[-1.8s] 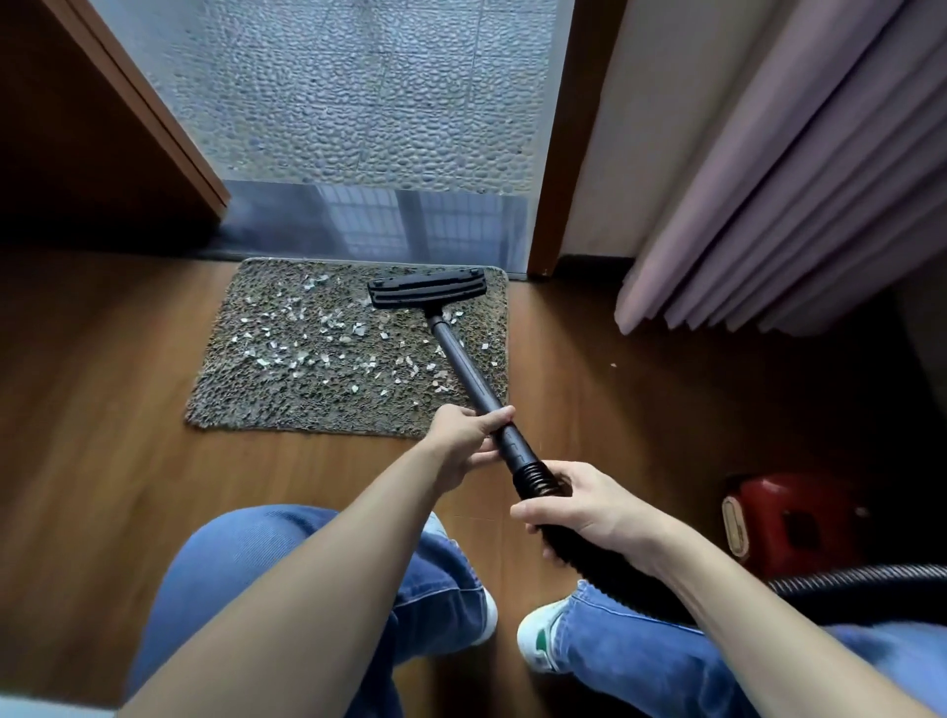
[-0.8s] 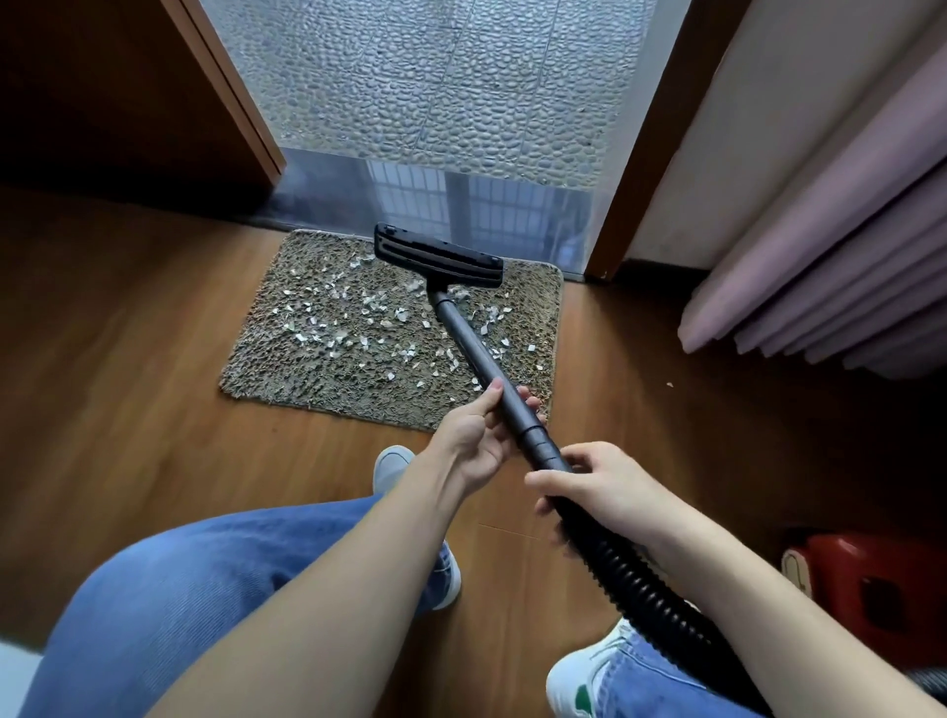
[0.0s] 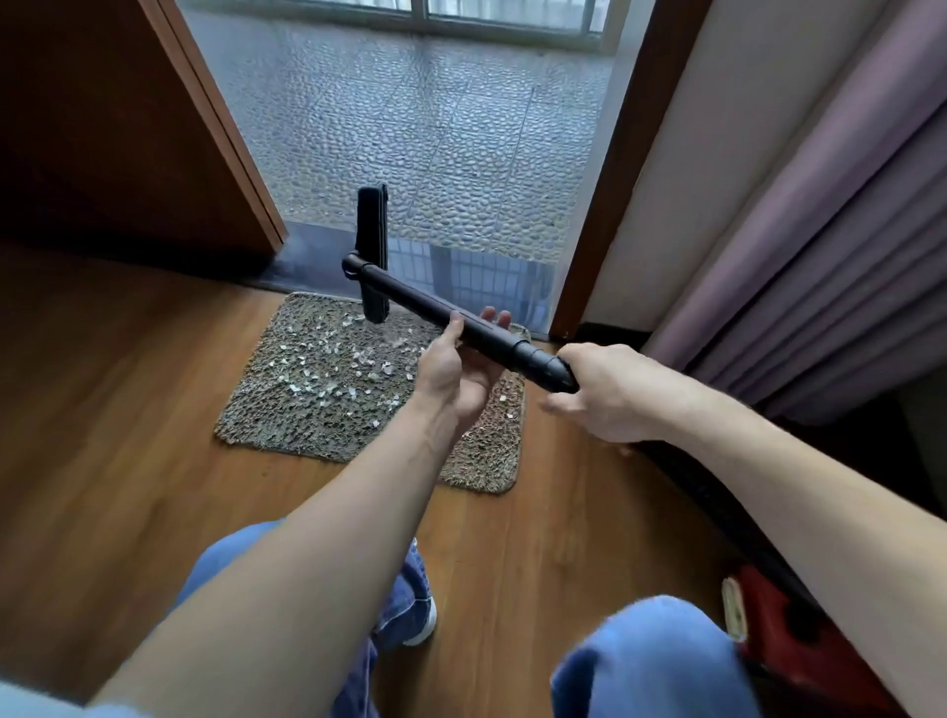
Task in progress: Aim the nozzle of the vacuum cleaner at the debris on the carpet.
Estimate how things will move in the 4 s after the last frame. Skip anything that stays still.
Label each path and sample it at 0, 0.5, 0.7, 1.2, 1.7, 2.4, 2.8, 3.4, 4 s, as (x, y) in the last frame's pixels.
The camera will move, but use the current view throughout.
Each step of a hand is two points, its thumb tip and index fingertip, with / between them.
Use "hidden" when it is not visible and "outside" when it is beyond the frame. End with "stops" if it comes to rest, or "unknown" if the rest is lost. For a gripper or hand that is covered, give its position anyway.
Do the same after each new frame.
black vacuum wand with floor nozzle and hose: (444, 315) (399, 352) (406, 392) (435, 441) (452, 455) (451, 455) (456, 417) (450, 432) (449, 443)
left hand: (462, 319)/(491, 322) (447, 354)/(441, 360) (456, 405)/(447, 413) (468, 462)/(463, 469) (482, 478)/(479, 488) (472, 473)/(478, 482) (485, 436)/(483, 443) (477, 449)/(472, 458) (479, 466)/(479, 479)
right hand: (534, 395)/(563, 386) (438, 499)/(444, 500) (435, 552)/(426, 549) (466, 562)/(481, 573) (482, 567)/(498, 582) (478, 565)/(486, 579) (489, 514)/(472, 535) (474, 507)/(461, 532) (492, 545)/(509, 558)

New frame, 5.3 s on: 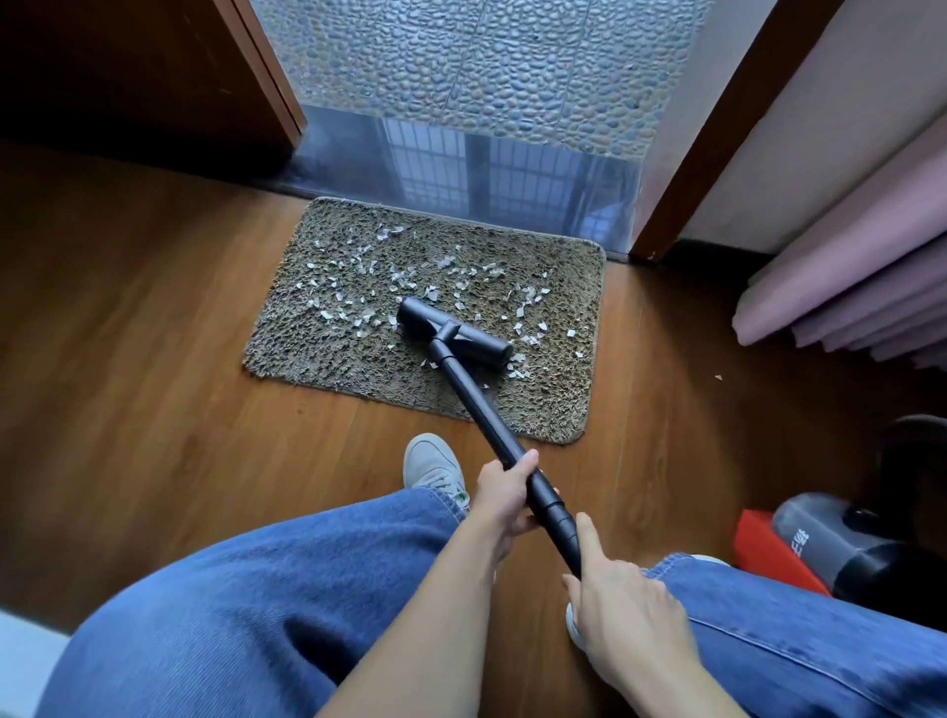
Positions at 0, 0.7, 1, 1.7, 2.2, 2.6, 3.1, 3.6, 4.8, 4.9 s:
black vacuum wand with floor nozzle and hose: (490, 423) (541, 414) (527, 403) (538, 447) (546, 447) (583, 456) (661, 478) (655, 485) (684, 531) (688, 523)
left hand: (535, 454)/(532, 470) (603, 446)/(587, 460) (553, 434)/(544, 444) (572, 484)/(557, 494) (569, 485)/(566, 494) (584, 485)/(579, 498) (567, 492)/(562, 510) (606, 523)/(595, 533) (663, 570)/(661, 569) (660, 566)/(656, 568)
right hand: (558, 567)/(577, 500) (635, 530)/(649, 532) (532, 534)/(546, 541) (553, 606)/(554, 616) (569, 599)/(568, 608) (804, 584)/(792, 559) outside outside outside outside

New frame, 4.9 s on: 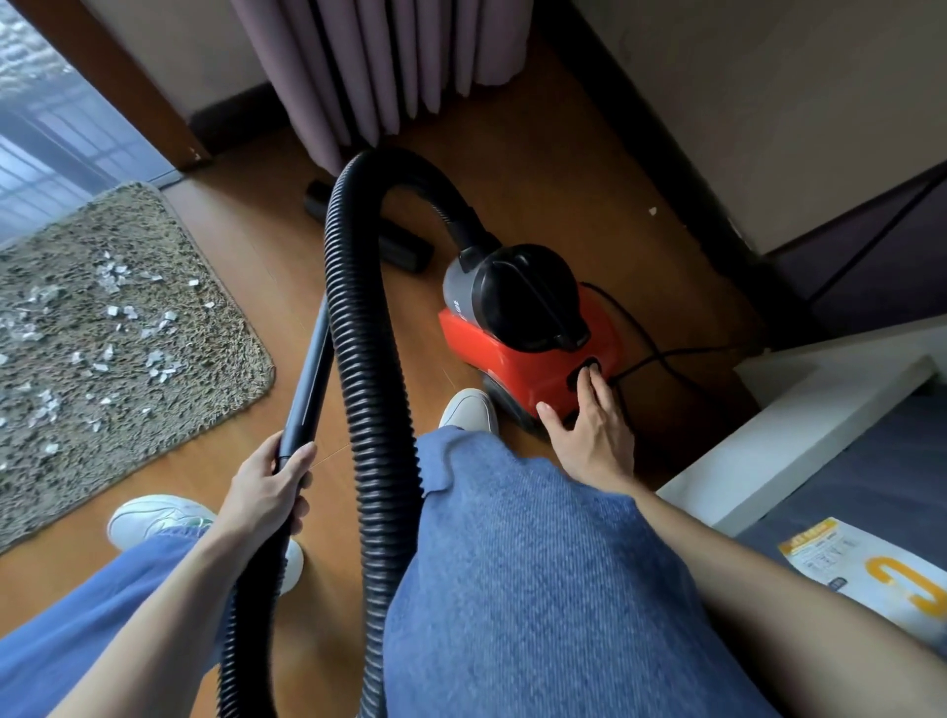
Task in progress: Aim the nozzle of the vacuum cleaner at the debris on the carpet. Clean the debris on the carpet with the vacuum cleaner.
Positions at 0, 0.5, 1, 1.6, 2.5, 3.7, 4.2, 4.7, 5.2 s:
black vacuum wand with floor nozzle and hose: (309, 389) (232, 396) (38, 456) (44, 472) (137, 527) (93, 475) (130, 518) (86, 432) (72, 428)
left hand: (312, 445)/(315, 448) (249, 467)/(246, 484) (119, 490)/(132, 513) (144, 480)/(156, 491) (217, 520)/(223, 536) (172, 466)/(181, 474) (206, 508)/(214, 517) (166, 435)/(171, 446) (160, 433)/(159, 430)
right hand: (542, 403)/(588, 366) (546, 249)/(580, 195) outside/(46, 437) (130, 621)/(134, 606) (234, 675)/(243, 617) (161, 606)/(163, 578) (200, 672)/(213, 627) (156, 562)/(164, 536) (127, 540)/(128, 540)

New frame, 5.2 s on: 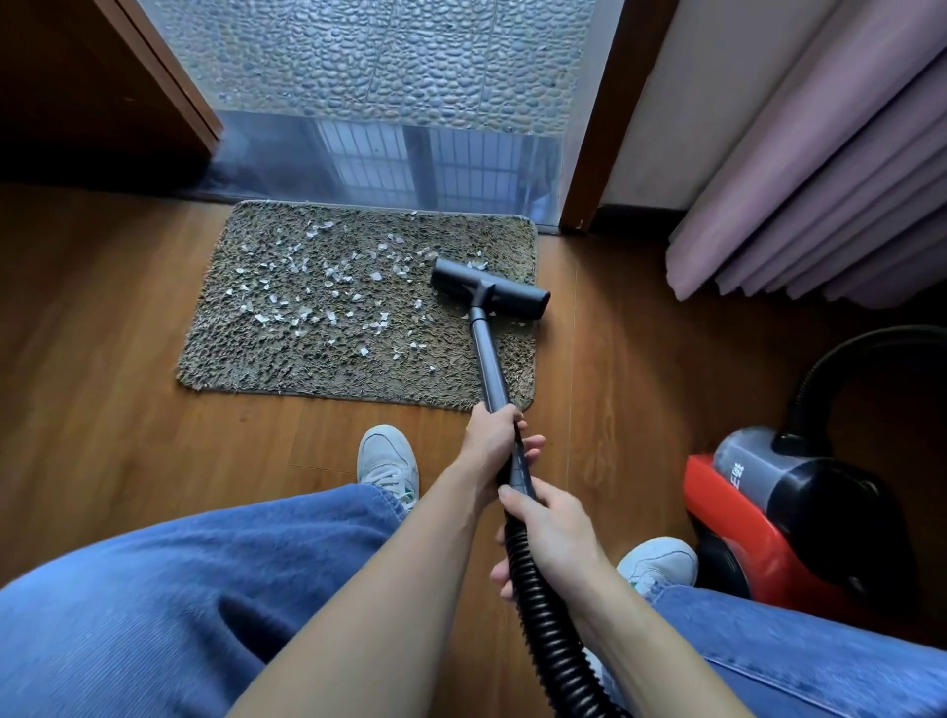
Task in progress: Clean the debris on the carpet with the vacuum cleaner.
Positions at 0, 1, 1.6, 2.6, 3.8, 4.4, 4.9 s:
black vacuum wand with floor nozzle and hose: (493, 382) (453, 491) (446, 420) (386, 427) (401, 478) (429, 519) (425, 487)
left hand: (515, 418)/(512, 414) (480, 516)/(476, 517) (478, 446)/(479, 449) (421, 447)/(423, 452) (443, 502)/(438, 510) (467, 548)/(467, 547) (458, 520)/(460, 519)
right hand: (499, 491)/(492, 490) (484, 679)/(472, 676) (471, 561)/(460, 549) (413, 558)/(407, 537) (427, 623)/(422, 631) (460, 687)/(458, 684) (451, 641)/(448, 624)

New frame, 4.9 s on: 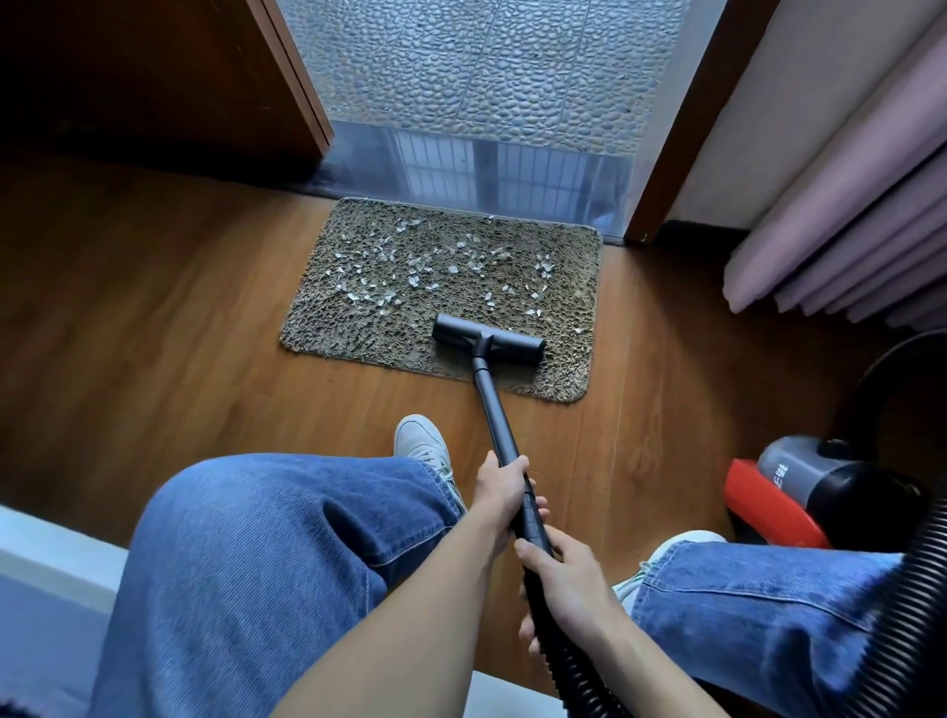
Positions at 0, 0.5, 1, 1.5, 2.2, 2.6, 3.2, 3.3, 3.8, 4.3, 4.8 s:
black vacuum wand with floor nozzle and hose: (500, 431) (524, 388) (478, 412) (479, 415) (485, 440) (502, 484) (519, 468) (523, 470) (564, 429) (570, 348) (584, 411)
left hand: (522, 464)/(522, 467) (543, 420)/(542, 423) (500, 441)/(499, 446) (501, 442)/(501, 447) (508, 470)/(506, 476) (533, 520)/(520, 518) (551, 514)/(507, 478) (555, 521)/(517, 489) (597, 486)/(558, 446) (591, 404)/(556, 370) (607, 478)/(567, 431)
right hand: (517, 542)/(513, 534) (529, 483)/(524, 482) (498, 514)/(493, 512) (500, 511)/(495, 520) (504, 551)/(501, 559) (524, 609)/(525, 620) (527, 613)/(538, 591) (538, 618)/(551, 613) (576, 571)/(585, 577) (570, 448)/(575, 442) (578, 542)/(578, 529)

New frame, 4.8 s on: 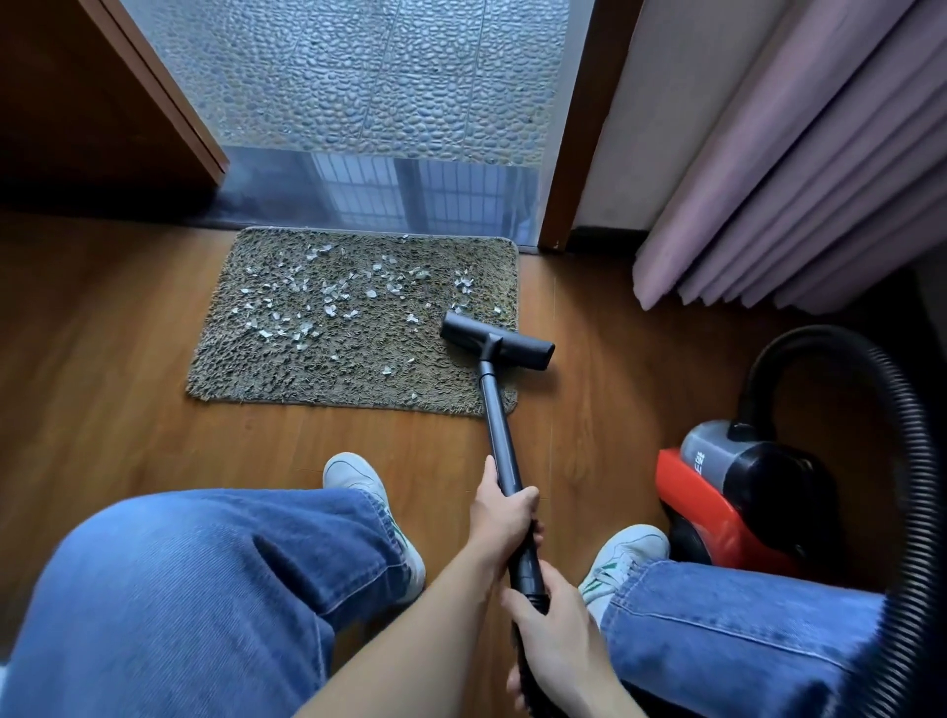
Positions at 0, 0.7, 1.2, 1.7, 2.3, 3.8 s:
black vacuum wand with floor nozzle and hose: (502, 441) (513, 398) (498, 419) (450, 482) (419, 498) (422, 450)
left hand: (533, 507)/(493, 459) (539, 452)/(503, 408) (522, 478)/(488, 436) (488, 531)/(442, 493) (456, 542)/(412, 506) (459, 498)/(423, 459)
right hand: (500, 590)/(501, 574) (510, 519)/(518, 537) (497, 556)/(499, 569) (464, 637)/(470, 632) (433, 655)/(444, 665) (435, 586)/(445, 597)

